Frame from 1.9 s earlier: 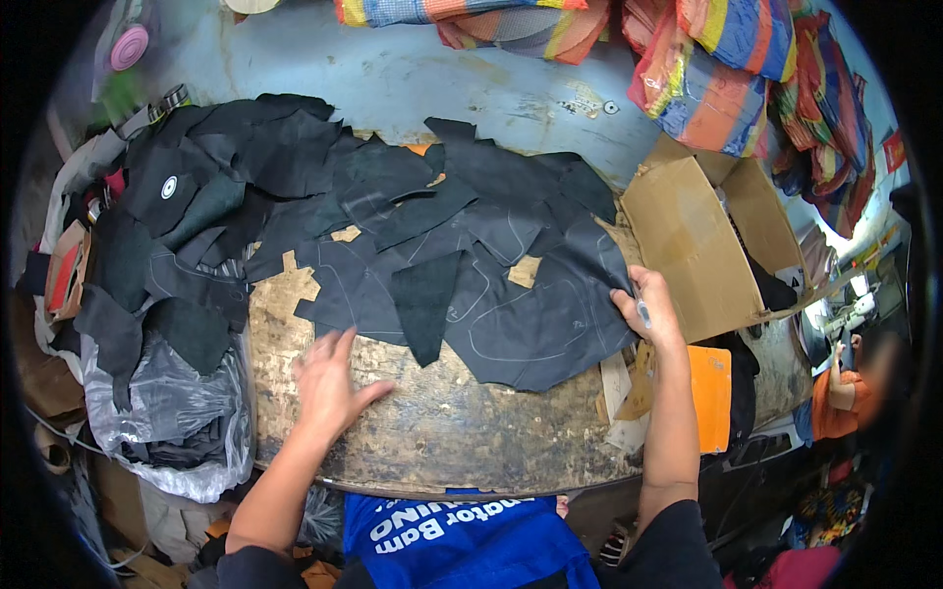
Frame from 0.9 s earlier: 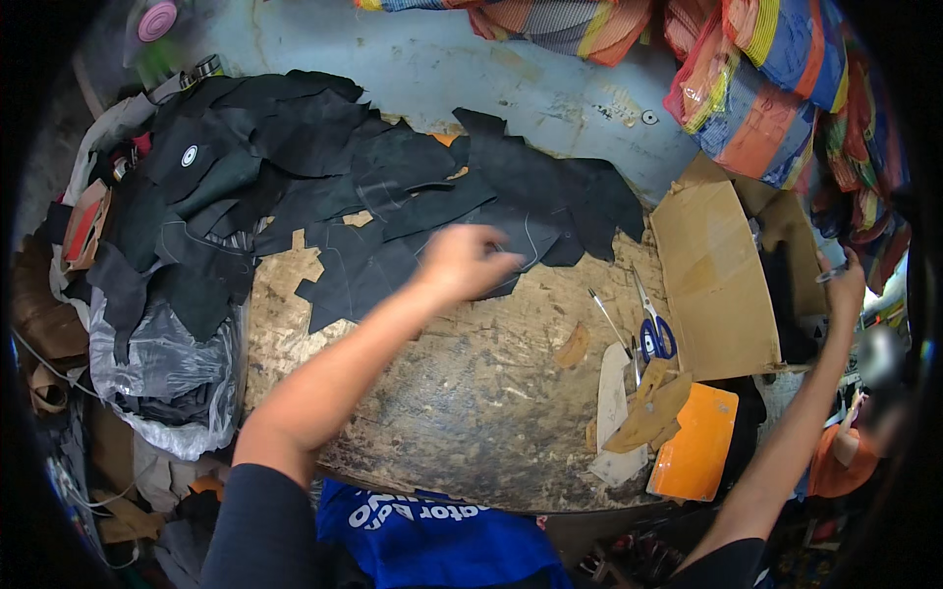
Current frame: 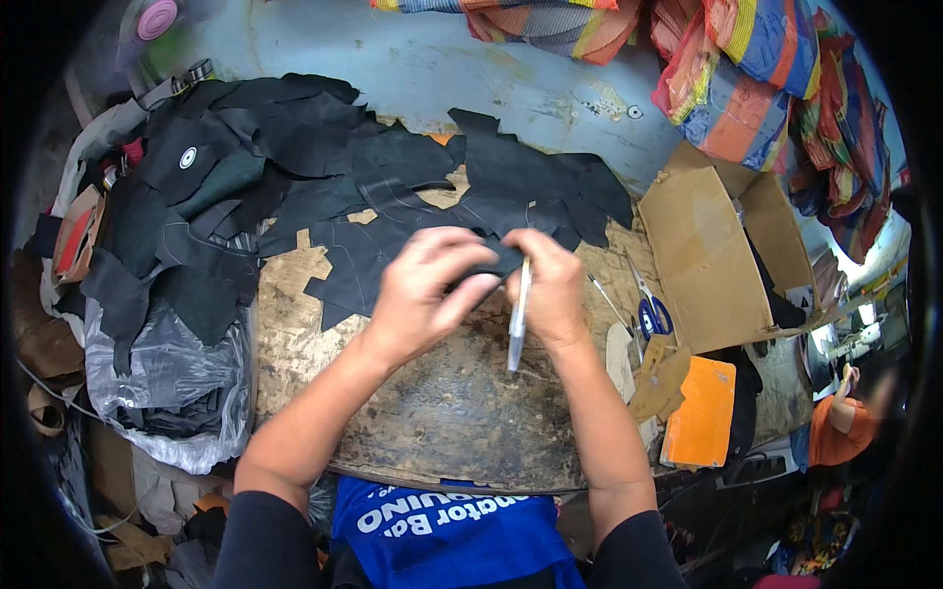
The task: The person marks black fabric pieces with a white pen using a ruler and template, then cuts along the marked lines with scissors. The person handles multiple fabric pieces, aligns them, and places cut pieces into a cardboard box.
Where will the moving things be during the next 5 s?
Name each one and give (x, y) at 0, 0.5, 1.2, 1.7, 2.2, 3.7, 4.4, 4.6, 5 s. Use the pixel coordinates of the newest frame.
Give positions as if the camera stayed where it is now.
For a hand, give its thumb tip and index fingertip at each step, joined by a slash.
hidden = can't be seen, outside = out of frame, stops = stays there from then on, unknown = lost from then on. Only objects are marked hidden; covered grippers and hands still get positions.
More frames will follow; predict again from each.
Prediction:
clear marking pen: (520, 302) (725, 389) (717, 424) (659, 346) (546, 440) (495, 387) (465, 391) (446, 375) (443, 367)
pale ruler strip: (352, 398) (352, 398) (352, 398) (337, 389) (393, 402) (469, 387) (420, 368) (402, 348) (399, 339)
long wavy black fabric piece: (486, 261) (519, 302) (557, 338) (498, 367) (498, 367) (525, 383) (471, 356) (467, 323) (467, 323)
jagged marked black fabric piece: (368, 265) (368, 265) (368, 265) (368, 265) (368, 265) (368, 265) (368, 265) (368, 265) (429, 250)
left hand: (469, 276)/(466, 260) (451, 326)/(479, 334) (433, 283)/(405, 290) (335, 413)/(311, 386) (392, 397)/(365, 383) (447, 383)/(424, 336) (339, 359)/(321, 315) (330, 304)/(299, 270) (387, 267)/(368, 250)
right hand: (521, 264)/(517, 231) (698, 315)/(691, 316) (720, 350)/(717, 344) (656, 327)/(671, 331) (542, 401)/(550, 393) (499, 371)/(489, 361) (457, 386)/(455, 367) (441, 368)/(439, 347) (437, 363)/(435, 341)

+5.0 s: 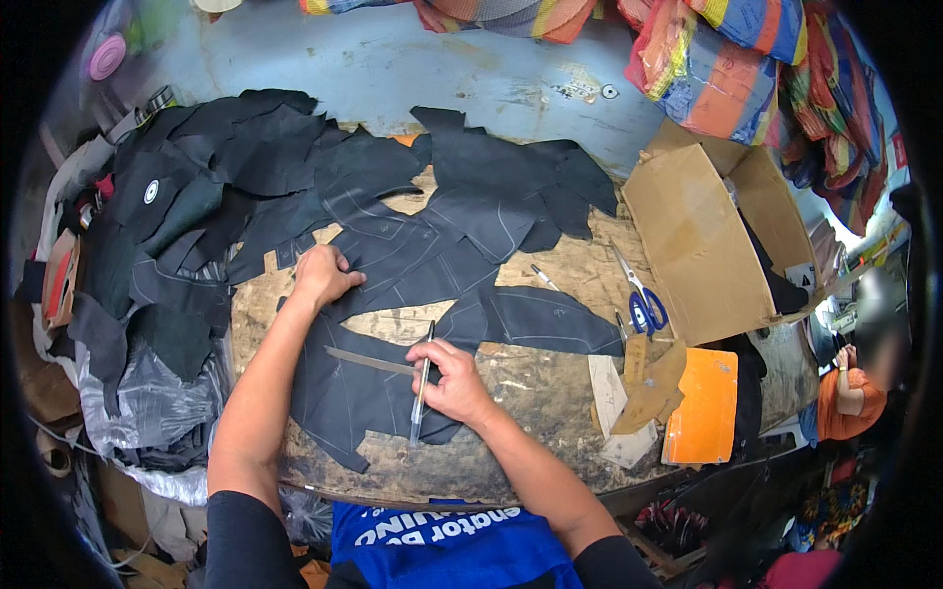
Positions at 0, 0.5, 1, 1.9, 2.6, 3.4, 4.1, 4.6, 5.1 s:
clear marking pen: (423, 383) (434, 389) (431, 349) (827, 265) (535, 241) (702, 296) (524, 348) (450, 409) (457, 426)
pale ruler strip: (370, 361) (396, 374) (399, 385) (399, 385) (399, 385) (399, 385) (399, 385) (423, 366) (419, 367)
long wavy black fabric piece: (435, 336) (435, 336) (435, 336) (435, 336) (435, 336) (421, 358) (457, 344) stops
jagged marked black fabric piece: (390, 265) (384, 288) (329, 372) (745, 182) hidden hidden hidden hidden hidden
angular marked black fabric piece: hidden (409, 262) (409, 262) (409, 262) (498, 209) hidden hidden hidden hidden
left hand: (360, 282)/(340, 265) (285, 330)/(315, 260) (284, 438)/(283, 385) (472, 156)/(452, 111) (425, 192)/(442, 155) (301, 382)/(269, 359) (357, 383)/(334, 360) (425, 387)/(406, 349) (422, 390)/(405, 342)
right hand: (416, 379)/(411, 357) (434, 378)/(430, 363) (438, 333)/(447, 320) (826, 273)/(834, 277) (487, 194)/(496, 152) (709, 280)/(717, 268) (512, 334)/(530, 306) (436, 396)/(451, 379) (448, 408)/(447, 397)

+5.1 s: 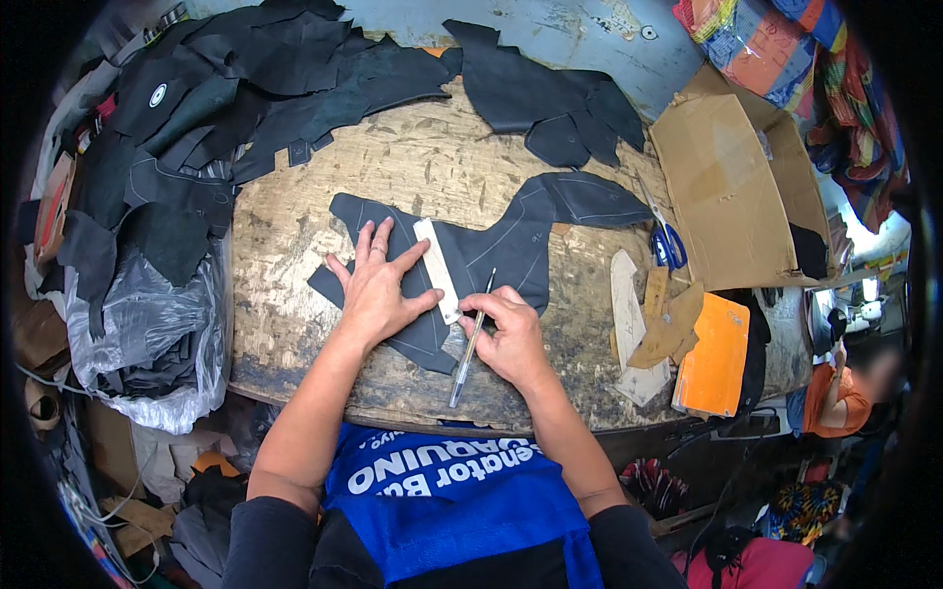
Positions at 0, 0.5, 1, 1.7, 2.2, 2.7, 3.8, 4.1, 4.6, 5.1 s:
clear marking pen: (471, 340) (466, 336) (515, 314) (532, 307) (532, 307) (551, 296) (646, 373) (634, 379) (595, 370) (559, 304)
pale ruler strip: (438, 271) (430, 273) (489, 256) (511, 250) (524, 264) (549, 242) stops
long wavy black fabric piece: (479, 256) (479, 256) (456, 261) (427, 232) stops
teardrop-shaped black fabric piece: (560, 141) (560, 141) (560, 141) (560, 141) (568, 134) (470, 293) (437, 374) (431, 379) (429, 376) (414, 368)
left hand: (436, 300)/(421, 247) (433, 303)/(409, 249) (378, 311)/(349, 269) (343, 206)/(328, 166) (565, 163)/(560, 156) (407, 345)/(413, 325) (334, 331)/(332, 282) (337, 345)/(319, 281) (358, 364)/(330, 297) (364, 365)/(350, 323)
right hand: (463, 320)/(464, 307) (452, 324)/(461, 303) (515, 300)/(526, 281) (531, 298)/(545, 280) (528, 297)/(542, 280) (555, 288)/(571, 274) (605, 338)/(639, 314) (592, 349)/(627, 326) (558, 348)/(579, 329) (565, 286)/(580, 279)

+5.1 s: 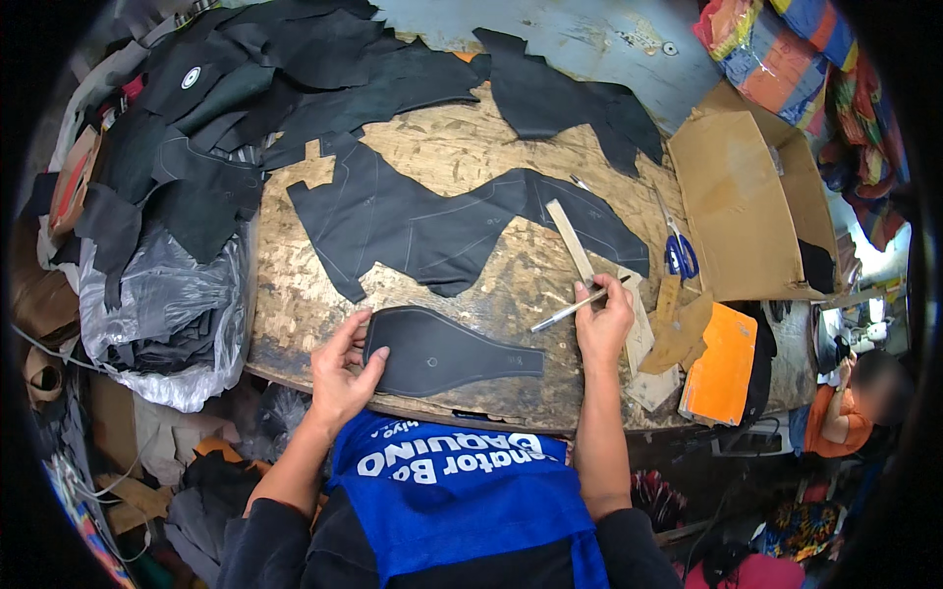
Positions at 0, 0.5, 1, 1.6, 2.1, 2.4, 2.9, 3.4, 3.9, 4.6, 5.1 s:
clear marking pen: (575, 306) (573, 315) (582, 318) (572, 322) (570, 324) (563, 318) (468, 340) (475, 326) (534, 339) (556, 348) (574, 309)
pale ruler strip: (572, 244) (568, 251) (574, 254) (567, 255) (564, 255) (565, 254) (565, 253) (565, 253) (565, 253) (565, 253) (552, 259)
teardrop-shaped black fabric piece: (439, 353) (431, 356) (434, 359) (441, 383) stops
small marked black fabric piece: (209, 169) (209, 169) (209, 169) (205, 169) (390, 274) (415, 331) (397, 346) (384, 337) (409, 335) (467, 339) (452, 331)
left hand: (383, 354)/(372, 311) (389, 355)/(391, 335) (408, 359)/(409, 337) (276, 192)/(255, 205) (373, 290)/(392, 240) (371, 363)/(387, 332) (352, 355)/(362, 303) (333, 331)/(336, 266) (335, 327)/(337, 290) (394, 344)/(394, 312) (469, 434)/(474, 413)
right hand: (581, 289)/(596, 283) (587, 299)/(596, 292) (591, 295)/(601, 292) (585, 294)/(594, 292) (581, 296)/(591, 292) (566, 290)/(579, 290) (454, 331)/(469, 314) (461, 323)/(478, 301) (499, 318)/(522, 290) (539, 327)/(557, 311) (572, 286)/(587, 279)

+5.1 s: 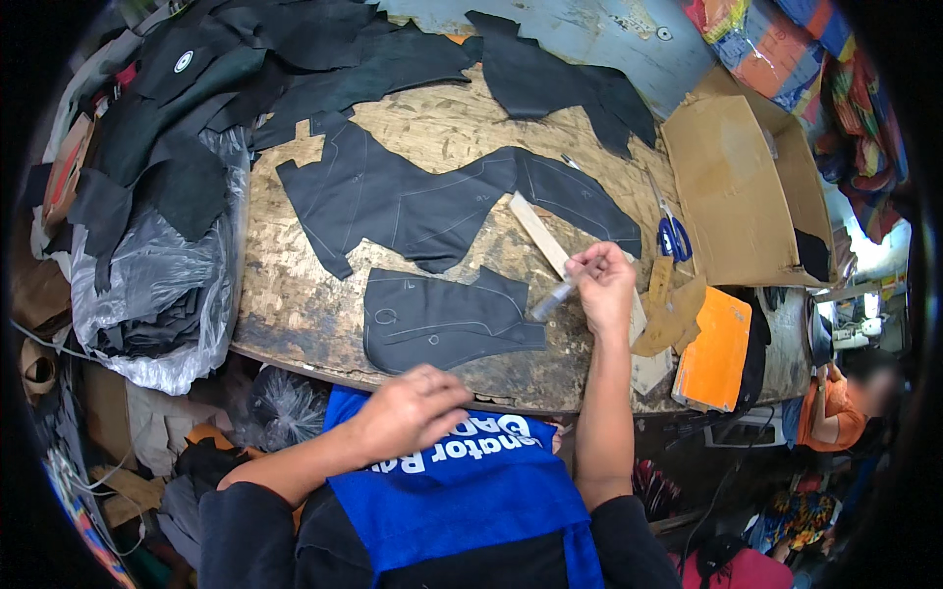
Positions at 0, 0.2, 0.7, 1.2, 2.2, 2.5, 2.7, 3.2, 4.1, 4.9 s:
clear marking pen: (564, 289) (554, 322) (532, 317) (527, 292) (445, 281) (537, 281) (571, 288) (529, 314) (546, 306) (574, 329)
pale ruler strip: (542, 237) (484, 293) (457, 307) (443, 306) (457, 307) (449, 308) (456, 307) (451, 307) (455, 309) (375, 334)
left hand: (457, 414)/(462, 393) (486, 411)/(494, 384) (495, 405)/(495, 342) (496, 405)/(490, 345) (497, 406)/(499, 345) (485, 402)/(493, 339) (480, 398)/(489, 338) (524, 270)/(502, 287) (522, 271)/(498, 284) (377, 352)/(387, 338)
right hand: (563, 266)/(578, 258) (533, 295)/(551, 283) (534, 276)/(531, 268) (466, 299)/(471, 295) (404, 290)/(412, 287) (489, 290)/(497, 292) (520, 290)/(526, 296) (475, 318)/(481, 319) (502, 311)/(505, 312) (526, 309)/(522, 310)

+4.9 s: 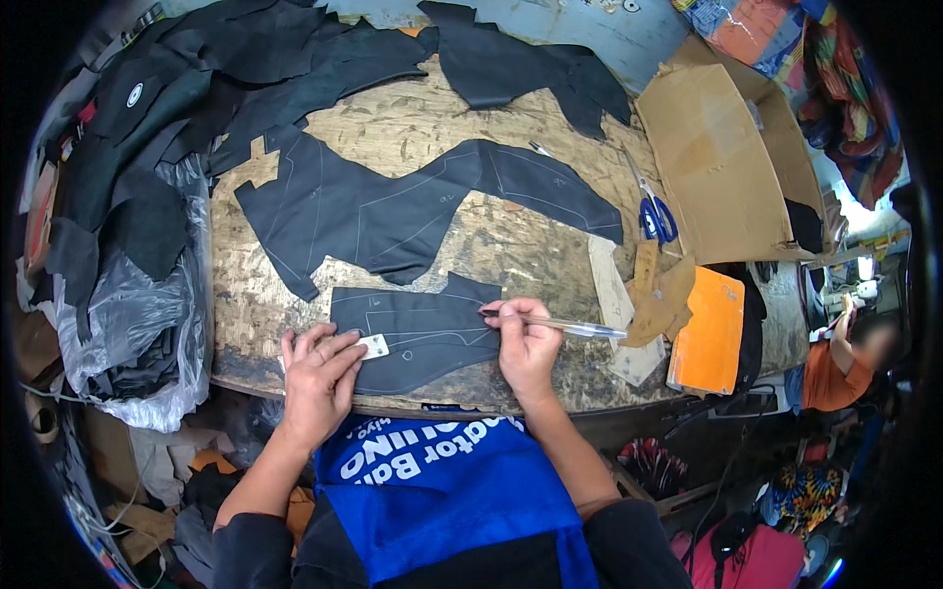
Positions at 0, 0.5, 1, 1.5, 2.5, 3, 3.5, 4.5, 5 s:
clear marking pen: (557, 322) (562, 336) (498, 356) (509, 359) (514, 296) (535, 306) (539, 322) (588, 284) (512, 223)
pale ruler strip: (346, 350) (447, 302) (429, 309) (425, 315) (422, 316) (427, 316) (259, 318) stops
small marked black fabric piece: (415, 315) (415, 315) (415, 315) (415, 315) (415, 315) (415, 315) (415, 315) (430, 311) (401, 281)
left hand: (355, 365)/(363, 350) (468, 373)/(478, 346) (468, 392)/(450, 332) (476, 409)/(468, 346) (476, 404)/(463, 336) (477, 403)/(463, 337) (355, 376)/(289, 316) (388, 340)/(376, 277) (380, 295)/(372, 239)
right hand: (503, 306)/(500, 307) (527, 295)/(521, 280) (484, 321)/(482, 307) (481, 322)/(484, 314) (465, 297)/(471, 296) (496, 306)/(500, 309) (486, 307)/(491, 310) (538, 279)/(534, 298) (653, 226)/(655, 223)

